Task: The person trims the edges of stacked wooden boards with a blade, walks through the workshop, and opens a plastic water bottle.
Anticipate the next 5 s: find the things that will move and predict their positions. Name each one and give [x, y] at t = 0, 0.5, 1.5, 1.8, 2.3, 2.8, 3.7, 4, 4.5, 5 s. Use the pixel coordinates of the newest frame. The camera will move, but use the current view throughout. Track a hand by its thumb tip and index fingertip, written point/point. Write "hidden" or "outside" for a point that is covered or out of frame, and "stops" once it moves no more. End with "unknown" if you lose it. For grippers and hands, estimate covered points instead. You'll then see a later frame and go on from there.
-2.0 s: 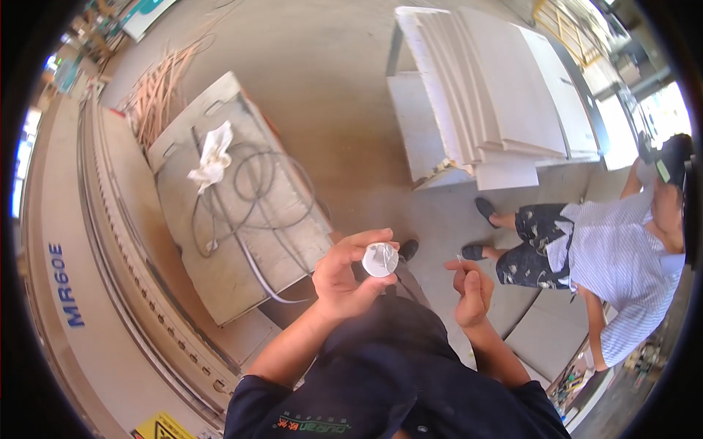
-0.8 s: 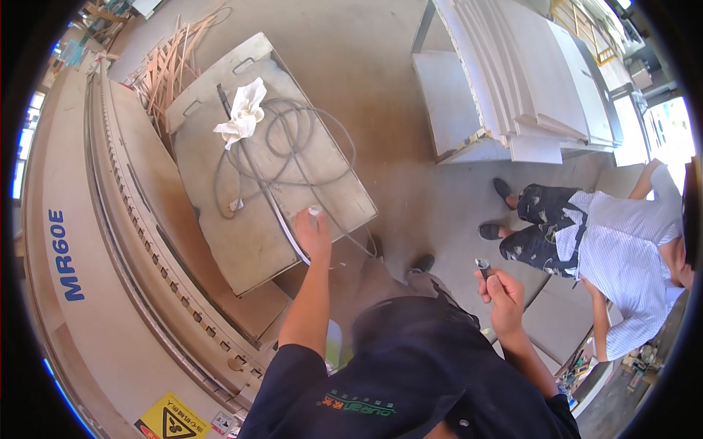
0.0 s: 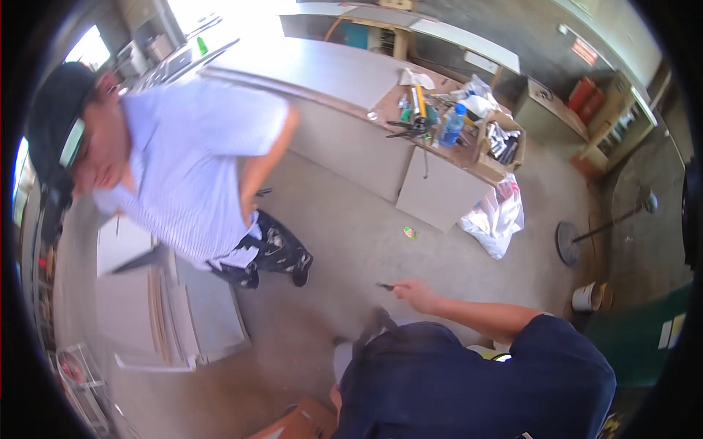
silver utility blade: [386, 286] [492, 188] [493, 121] [493, 118] [437, 84] [401, 121] [419, 121] [468, 138] [487, 145] [484, 142]
dark metal blade: hidden hidden [457, 88] [457, 88] [457, 88] [457, 88] [462, 70] [498, 109] [486, 140] [485, 140]
left hand: [336, 379]/[337, 379] [317, 301]/[317, 304] [363, 240]/[359, 245] [382, 204]/[374, 210] [445, 95]/[445, 96] [407, 122]/[411, 128] [425, 124]/[425, 128] [469, 143]/[470, 147] [487, 145]/[488, 147] [487, 146]/[489, 149]
right hand: [395, 289]/[390, 288] [495, 195]/[495, 191] [499, 122]/[500, 122] [499, 120]/[499, 121] [442, 84]/[440, 86] [458, 94]/[460, 96] [464, 76]/[465, 77] [504, 114]/[506, 114] [499, 144]/[498, 139] [497, 146]/[496, 141]

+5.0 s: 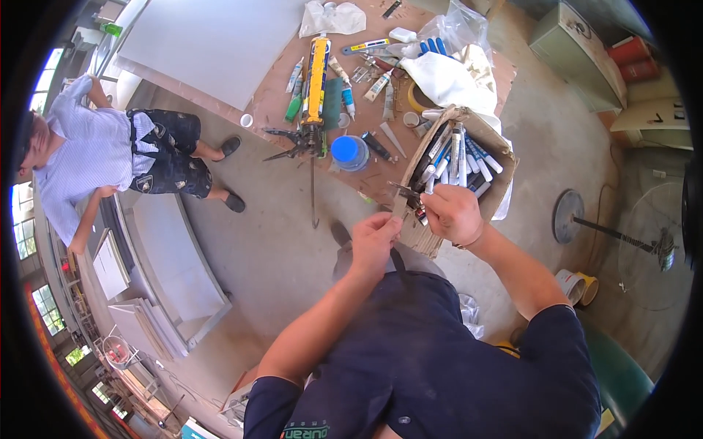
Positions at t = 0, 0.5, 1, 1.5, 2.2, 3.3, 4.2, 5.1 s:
silver utility blade: [399, 207] [398, 209] [397, 210] [389, 217] [397, 223] [396, 223] [398, 225] [374, 229]
dark metal blade: [408, 193] [407, 193] [407, 193] [449, 211] [403, 210] [400, 215] [407, 212] [396, 190]
left hand: [401, 218]/[402, 227] [399, 221]/[400, 229] [396, 224]/[399, 230] [395, 224]/[394, 222] [394, 228]/[404, 240] [391, 229]/[401, 241] [390, 231]/[400, 239] [371, 245]/[373, 246]
right hand: [430, 210]/[428, 205] [428, 207]/[424, 203] [428, 207]/[426, 203] [441, 206]/[439, 202] [428, 222]/[436, 225] [425, 228]/[431, 230] [429, 226]/[434, 228] [415, 204]/[416, 200]

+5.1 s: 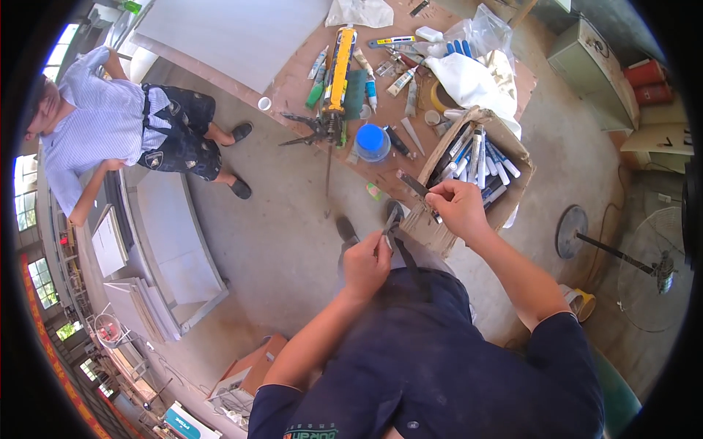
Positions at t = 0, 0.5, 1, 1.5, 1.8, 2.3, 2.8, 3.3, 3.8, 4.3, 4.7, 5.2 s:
silver utility blade: [390, 222] [393, 224] [421, 223] [413, 221] [412, 229] [406, 236] [391, 224] [393, 214] [376, 211] [339, 208] [326, 208] [340, 233]
dark metal blade: [414, 184] [460, 215] [432, 211] [436, 204] [428, 216] [425, 210] [446, 191] [433, 168] [410, 171] [391, 191] [338, 207] [333, 221]
left hand: [385, 238]/[387, 239] [386, 239]/[391, 240] [413, 229]/[422, 240] [402, 233]/[413, 236] [398, 239]/[411, 244] [387, 247]/[403, 249] [372, 243]/[389, 249] [377, 238]/[395, 242] [361, 243]/[370, 233] [321, 238]/[312, 225] [333, 229]/[323, 207] [356, 248]/[353, 239]
right hand: [433, 200]/[434, 197] [472, 227]/[473, 226] [451, 225]/[453, 226] [453, 215]/[456, 216] [454, 219]/[456, 219] [452, 214]/[452, 212] [462, 212]/[464, 205] [444, 196]/[448, 198] [440, 192]/[444, 193] [422, 217]/[427, 214] [372, 218]/[376, 221] [367, 228]/[369, 230]

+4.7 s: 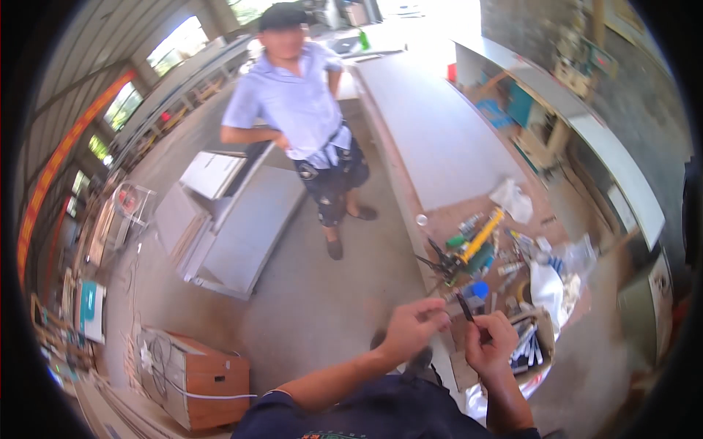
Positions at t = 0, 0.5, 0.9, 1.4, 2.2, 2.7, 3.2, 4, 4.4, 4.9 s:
silver utility blade: [448, 306] [445, 323] [451, 321] [446, 319] [467, 322] [468, 325] [466, 329] [448, 332] hidden hidden
dark metal blade: [465, 307] [451, 314] [471, 306] [481, 305] [493, 309] [507, 312] [519, 314] [463, 350] [364, 344] [232, 340]
left hand: [445, 318]/[444, 306] [448, 335]/[447, 331] [449, 338]/[444, 343] [443, 338]/[438, 340] [461, 340]/[454, 341] [460, 343]/[451, 345] [460, 336]/[452, 339] [445, 347]/[446, 350] [354, 335]/[355, 340] [219, 333]/[225, 341]
right hand: [474, 322]/[478, 323] [463, 328]/[465, 329] [474, 324]/[478, 325] [486, 329]/[487, 328] [497, 334]/[502, 334] [500, 334]/[501, 335] [524, 331]/[524, 332] [470, 360]/[475, 350] [364, 356]/[369, 356] [234, 329]/[240, 341]

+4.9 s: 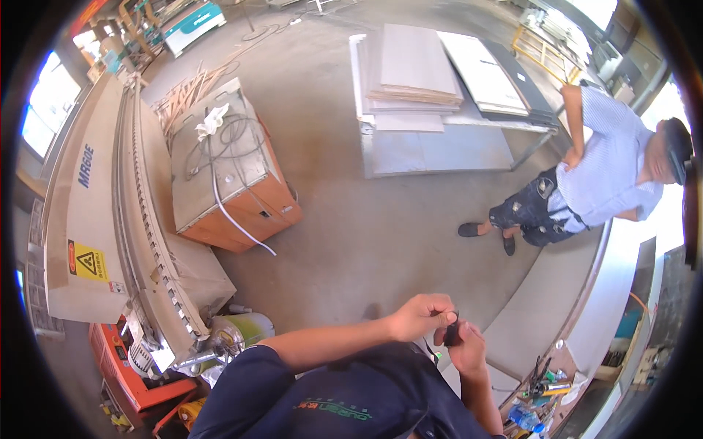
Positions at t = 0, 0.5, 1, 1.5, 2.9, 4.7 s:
small round white cap of putty: [228, 178] [228, 178] [228, 178] [228, 185] [358, 114] [354, 114]
silver utility blade: hidden hidden [351, 128] [309, 112] [378, 116] [378, 114]
left hand: [454, 318]/[446, 328] [344, 158]/[344, 165] [231, 198]/[223, 190] [229, 193]/[228, 186] [354, 129]/[355, 121] [349, 131]/[352, 120]
right hand: [465, 323]/[444, 329] [391, 183]/[397, 199] [355, 125]/[357, 131] [315, 110]/[312, 114] [380, 115]/[380, 119] [380, 113]/[380, 116]

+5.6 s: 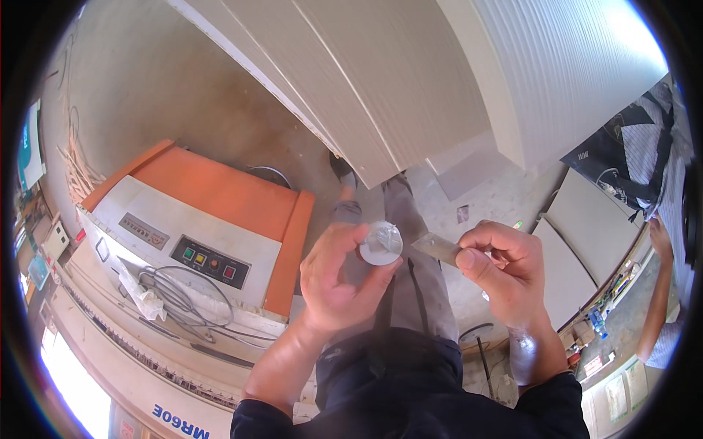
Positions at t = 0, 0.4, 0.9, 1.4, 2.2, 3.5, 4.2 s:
silver utility blade: [437, 248] [432, 252] [466, 197] [459, 194] [457, 192] [455, 200] [431, 252]
right hand: [462, 256]/[462, 256] [460, 255]/[461, 259] [488, 209]/[483, 208] [482, 208]/[480, 208] [480, 209]/[479, 209] [479, 217]/[477, 222] [457, 259]/[459, 260]

